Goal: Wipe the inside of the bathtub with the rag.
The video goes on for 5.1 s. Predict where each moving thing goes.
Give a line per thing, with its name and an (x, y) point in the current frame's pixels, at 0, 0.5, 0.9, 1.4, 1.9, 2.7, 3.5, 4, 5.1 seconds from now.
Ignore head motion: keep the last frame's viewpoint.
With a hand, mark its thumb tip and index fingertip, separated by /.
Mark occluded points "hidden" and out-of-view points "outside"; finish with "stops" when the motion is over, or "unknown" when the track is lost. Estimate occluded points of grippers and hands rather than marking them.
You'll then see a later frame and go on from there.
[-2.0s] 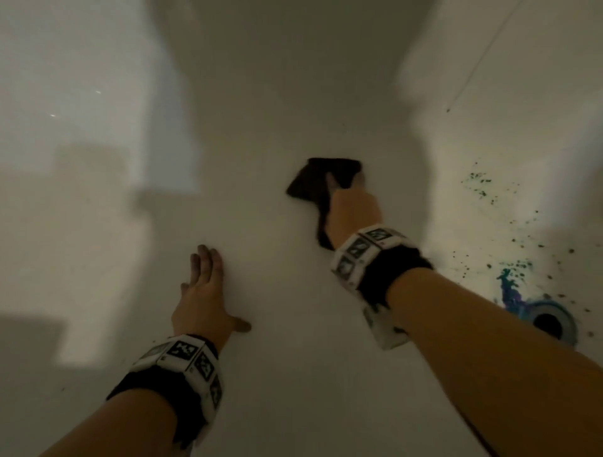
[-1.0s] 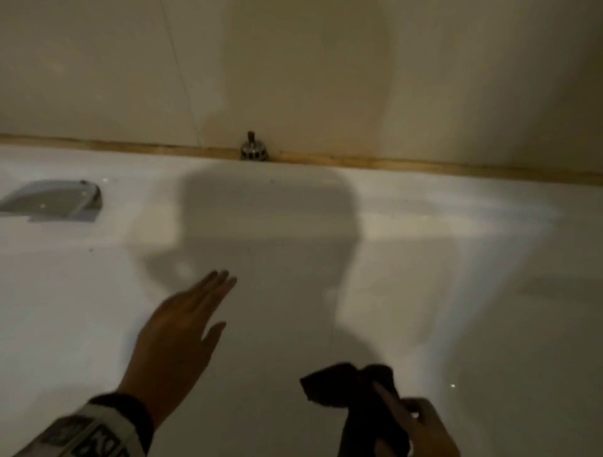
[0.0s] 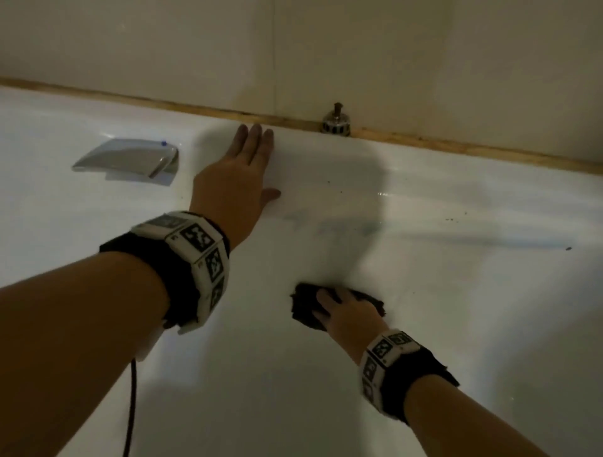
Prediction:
dark cleaning rag: (325, 303) (355, 252) (371, 298) (374, 341) (391, 404) (445, 436) (481, 416) outside outside
left hand: (278, 182)/(267, 121) (283, 188)/(268, 125) (301, 345)/(310, 291) outside/(322, 413) outside/(321, 412) outside/(323, 413) outside/(319, 411) outside/(322, 413) outside
right hand: (325, 323)/(321, 319) (385, 270)/(361, 244) (384, 304)/(378, 287) (417, 373)/(386, 350) outside/(403, 415) (453, 456)/(433, 410) (497, 426)/(486, 390) outside outside

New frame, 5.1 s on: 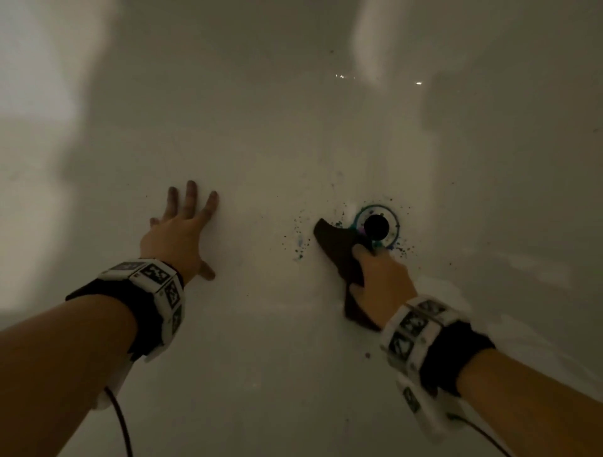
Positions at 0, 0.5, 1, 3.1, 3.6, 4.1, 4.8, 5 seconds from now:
dark cleaning rag: (346, 259) (297, 215) (237, 239) (447, 405) (380, 279) (341, 351) (430, 200) (382, 229)
left hand: (210, 277)/(213, 190) (211, 276)/(213, 190) (210, 275)/(212, 188) (259, 304)/(254, 222) (255, 303)/(252, 221) stops
right hand: (348, 278)/(347, 239) (311, 221)/(317, 191) (251, 248)/(249, 212) (420, 361)/(419, 354) (396, 283)/(383, 258) (359, 324)/(343, 307) (436, 220)/(457, 191) (388, 247)/(405, 218)

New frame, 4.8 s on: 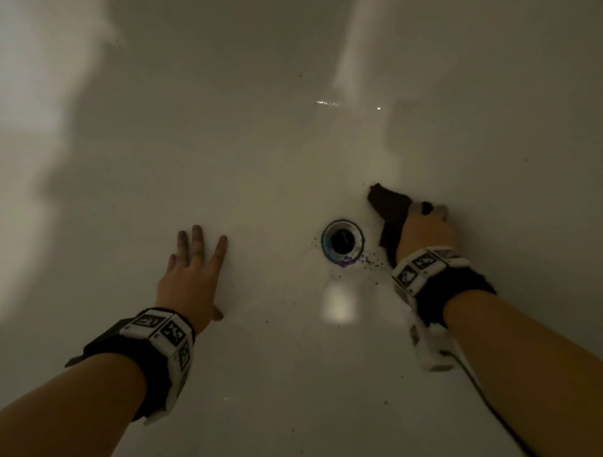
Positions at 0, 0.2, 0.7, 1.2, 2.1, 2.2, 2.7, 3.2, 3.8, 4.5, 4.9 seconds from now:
dark cleaning rag: (392, 217) (348, 243) hidden hidden (320, 218) (328, 224) (272, 311) (256, 363) (294, 258) (253, 389) (347, 241)
right hand: (397, 236)/(416, 209) (353, 261)/(370, 233) unknown

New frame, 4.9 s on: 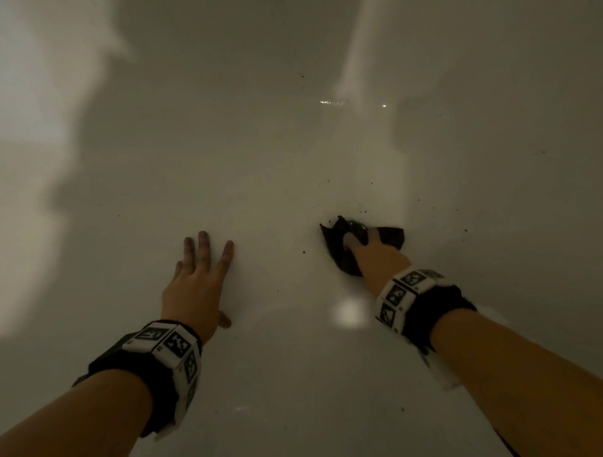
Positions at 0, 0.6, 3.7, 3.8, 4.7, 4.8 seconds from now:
dark cleaning rag: (356, 243) (259, 273) hidden (437, 364) (523, 129) (495, 164)
right hand: (349, 272)/(341, 236) (265, 286)/(258, 250) unknown

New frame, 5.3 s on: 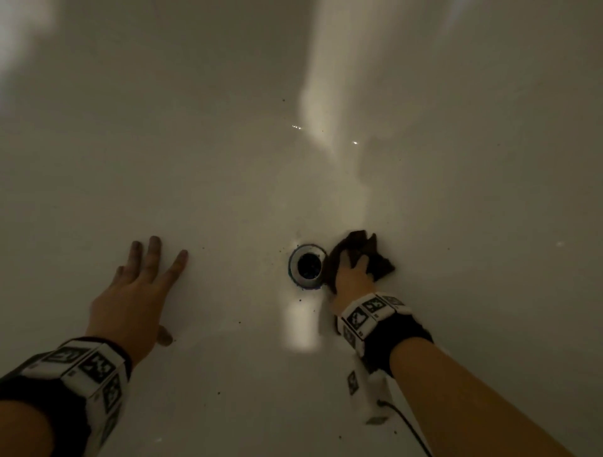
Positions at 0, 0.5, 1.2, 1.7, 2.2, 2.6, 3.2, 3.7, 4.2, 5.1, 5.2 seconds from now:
dark cleaning rag: (356, 256) (368, 251) (323, 276) (369, 336) hidden hidden hidden hidden hidden hidden hidden
left hand: (175, 335)/(161, 240) (173, 339)/(166, 242) (173, 335)/(173, 240) (279, 291)/(264, 249) unknown
right hand: (328, 293)/(347, 251) (373, 280)/(385, 267) (275, 320)/(311, 257) (360, 340)/(404, 223) unknown

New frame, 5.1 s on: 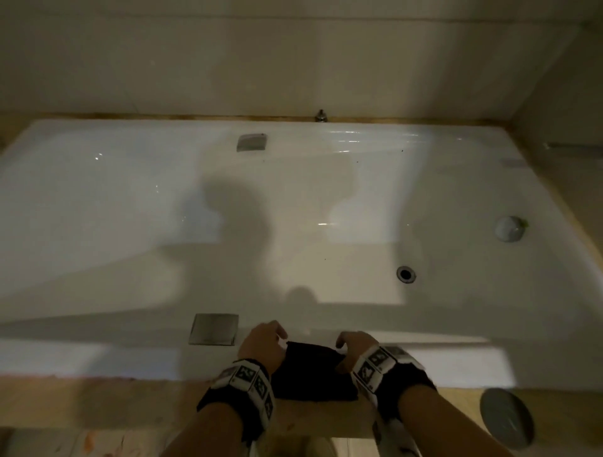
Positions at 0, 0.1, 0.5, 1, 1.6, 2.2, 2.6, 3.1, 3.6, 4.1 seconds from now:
left hand: (283, 344)/(285, 337) (268, 317)/(273, 310) (68, 192)/(84, 183) outside outside outside outside outside outside outside
right hand: (336, 364)/(336, 347) (330, 337)/(332, 318) (214, 222)/(216, 209) outside outside outside outside outside outside outside

